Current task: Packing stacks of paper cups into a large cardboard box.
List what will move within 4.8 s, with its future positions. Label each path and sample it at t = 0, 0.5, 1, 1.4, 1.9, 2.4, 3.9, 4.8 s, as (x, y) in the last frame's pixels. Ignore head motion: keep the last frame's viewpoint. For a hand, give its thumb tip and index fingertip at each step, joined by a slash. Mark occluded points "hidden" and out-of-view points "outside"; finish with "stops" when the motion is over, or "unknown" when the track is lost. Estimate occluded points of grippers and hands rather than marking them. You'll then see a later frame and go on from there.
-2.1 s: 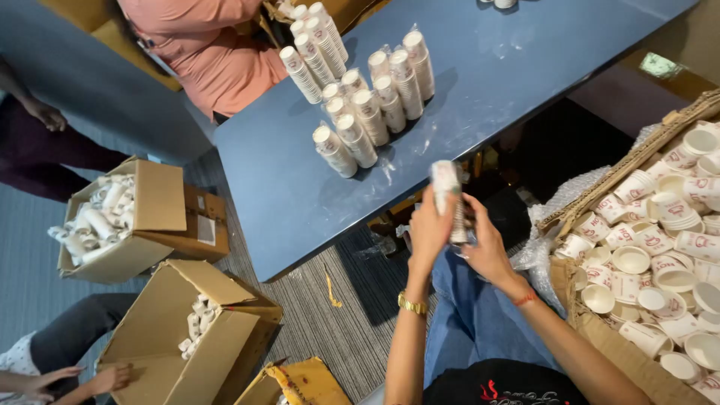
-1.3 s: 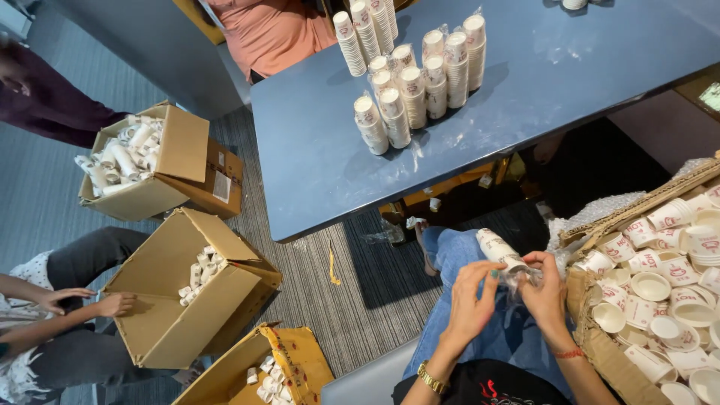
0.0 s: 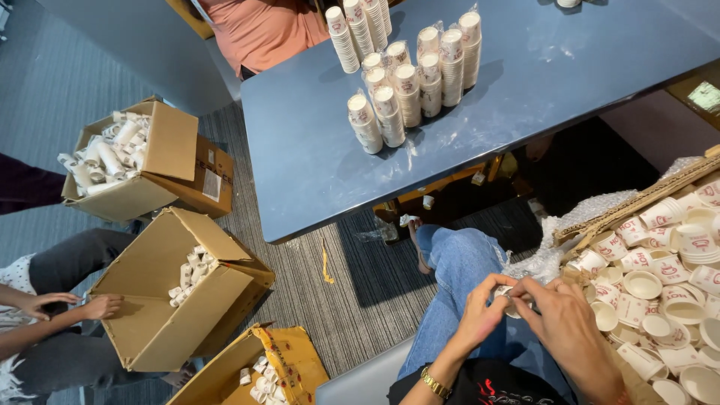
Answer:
plastic-wrapped stack of paper cups: (510, 298) (506, 304) (506, 306) (488, 280) (372, 161) (364, 119) (379, 114) (379, 114)
left hand: (505, 298)/(513, 286) (501, 302)/(509, 295) (509, 314)/(508, 294) (476, 297)/(464, 280) (383, 178)/(352, 163) (374, 141)/(347, 123) (381, 158)/(370, 142) (387, 179)/(379, 166)
right hand: (513, 301)/(518, 292) (515, 306)/(515, 281) (511, 314)/(505, 284) (504, 308)/(503, 283) (509, 311)/(521, 273) (508, 308)/(513, 273) (556, 309)/(569, 275) outside

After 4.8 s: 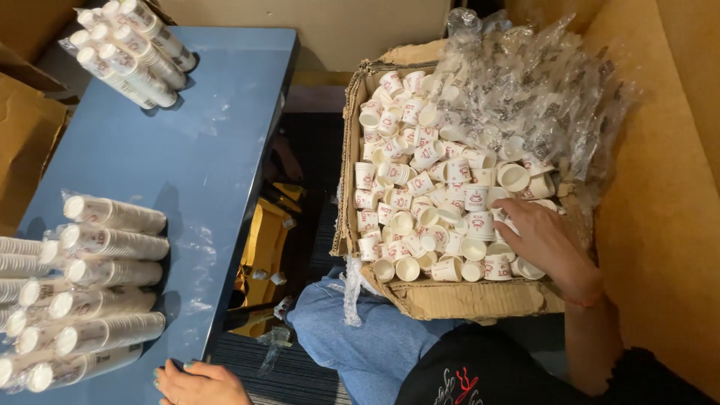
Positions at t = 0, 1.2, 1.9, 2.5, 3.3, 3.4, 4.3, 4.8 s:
short stack of nested paper cups: hidden (451, 240) (457, 255) (444, 251) (439, 252) (441, 252) (449, 258) (450, 252)
white paper cup with red print: hidden hidden hidden hidden (457, 217) (455, 221) (456, 248) hidden
left hand: (190, 366)/(171, 365) (448, 259)/(432, 231) (457, 270)/(451, 237) (448, 266)/(435, 236) (446, 267)/(423, 239) (446, 268)/(424, 239) (453, 272)/(440, 242) (457, 270)/(440, 239)
right hand: (497, 225)/(498, 205) (466, 230)/(463, 219) (464, 248)/(453, 215) (467, 249)/(464, 228) (462, 236)/(483, 228) (457, 238)/(480, 226) (466, 243)/(460, 234) (500, 205)/(496, 195)

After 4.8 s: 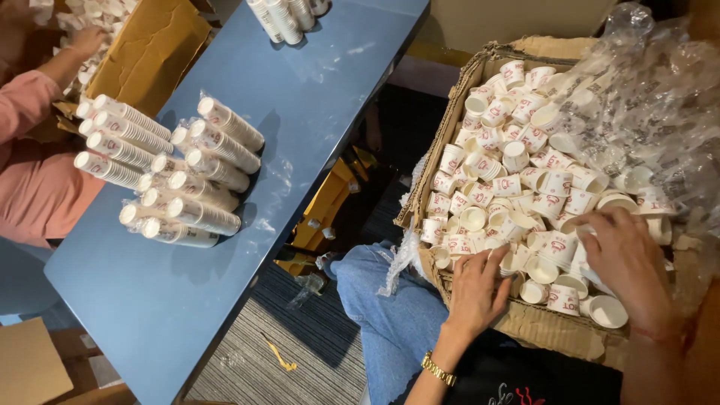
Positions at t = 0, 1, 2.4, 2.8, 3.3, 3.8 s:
short stack of nested paper cups: (509, 261) (504, 267) (483, 251) (476, 250) (472, 252) (479, 253)
left hand: (509, 281)/(502, 245) (501, 286)/(499, 246) (469, 258)/(469, 238) (469, 263)/(469, 244) (473, 264)/(469, 256) (481, 267)/(474, 258)
right hand: (580, 233)/(579, 222) (509, 259)/(514, 250) (482, 263)/(485, 232) (477, 263)/(481, 230) (500, 259)/(513, 224) (627, 295)/(676, 276)

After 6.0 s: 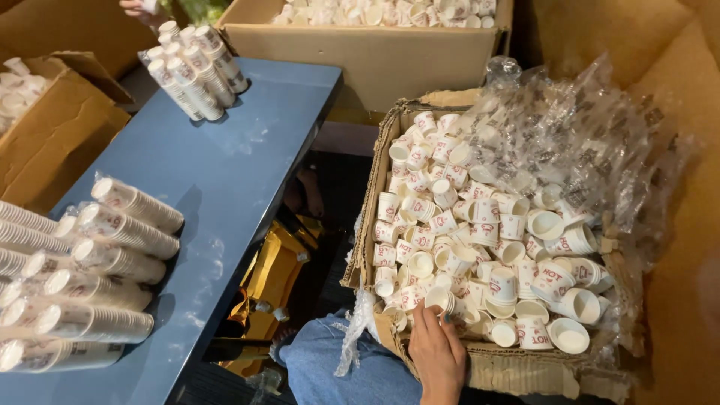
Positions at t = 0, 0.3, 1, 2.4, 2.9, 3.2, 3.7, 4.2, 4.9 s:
short stack of nested paper cups: (440, 301) (437, 295) (434, 292) (425, 296) (433, 281) (430, 280) (433, 281) stops
white paper cup with red print: hidden hidden hidden hidden (444, 252) (442, 250) (441, 273) stops
left hand: (445, 316)/(437, 306) (441, 314)/(435, 304) (437, 309)/(431, 299) (443, 301)/(421, 296) (437, 299)/(414, 272) (437, 299)/(411, 270) (441, 297)/(417, 269) stops

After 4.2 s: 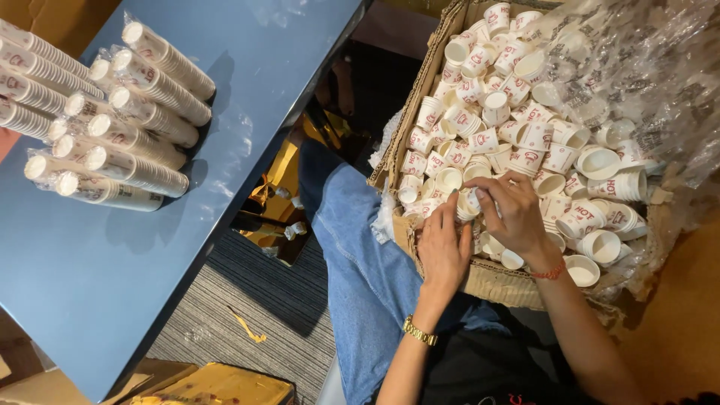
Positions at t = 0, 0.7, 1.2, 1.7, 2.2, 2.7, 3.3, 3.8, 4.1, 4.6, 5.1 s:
short stack of nested paper cups: (465, 207) (466, 206) (459, 203) (452, 206) (457, 204) (456, 206) (465, 208) (452, 207) (455, 211) (440, 206) (455, 209)
white paper cup with red print: hidden hidden (472, 175) (472, 175) (479, 167) (477, 166) (469, 199) hidden hidden hidden hidden
white paper cup with red print: hidden hidden hidden hidden hidden hidden (466, 177) (471, 172) (461, 197) hidden hidden
left hand: (467, 225)/(452, 192) (467, 224)/(454, 192) (462, 221)/(445, 194) (460, 222)/(437, 197) (462, 222)/(442, 197) (462, 223)/(441, 197) (463, 228)/(449, 193) (460, 224)/(434, 197) (461, 224)/(438, 195) (454, 221)/(427, 198) (460, 224)/(443, 195)
right hand: (480, 190)/(469, 184) (484, 182)/(476, 173) (490, 177)/(484, 163) (475, 174)/(477, 160) (500, 158)/(502, 151) (496, 162)/(505, 155) (466, 199)/(460, 186) (471, 180)/(471, 164) (472, 177)/(467, 175) (461, 192)/(462, 173) (478, 174)/(489, 157)

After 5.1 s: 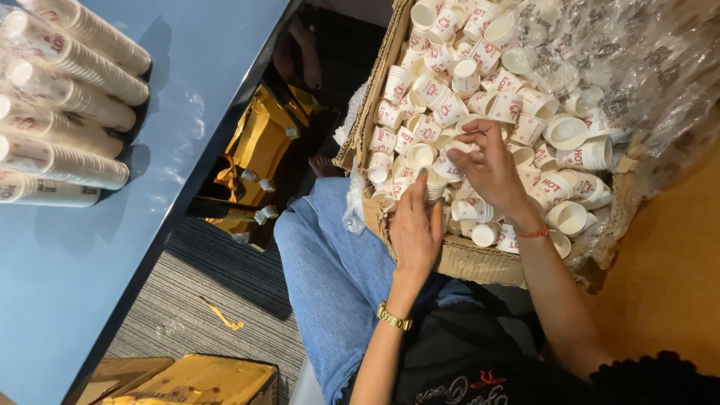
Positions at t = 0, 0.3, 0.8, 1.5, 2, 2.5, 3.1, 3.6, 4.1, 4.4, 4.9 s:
white paper cup with red print: hidden hidden hidden hidden (443, 130) (450, 143) (449, 142) (445, 146) (446, 144) (445, 147) (438, 171)
left hand: (438, 201)/(420, 171) (442, 202)/(425, 170) (442, 204)/(423, 173) (436, 204)/(415, 171) (433, 202)/(405, 174) (434, 203)/(408, 173) (435, 204)/(410, 173) (437, 204)/(416, 173) stops
right hand: (457, 147)/(469, 129) (439, 170)/(443, 149) (433, 180)/(441, 145) (443, 156)/(427, 139) (447, 155)/(448, 136) (447, 157)/(453, 147) (440, 167)/(446, 162) (447, 155)/(455, 134) (452, 153)/(462, 140) (458, 145)/(463, 131) (445, 165)/(447, 146)

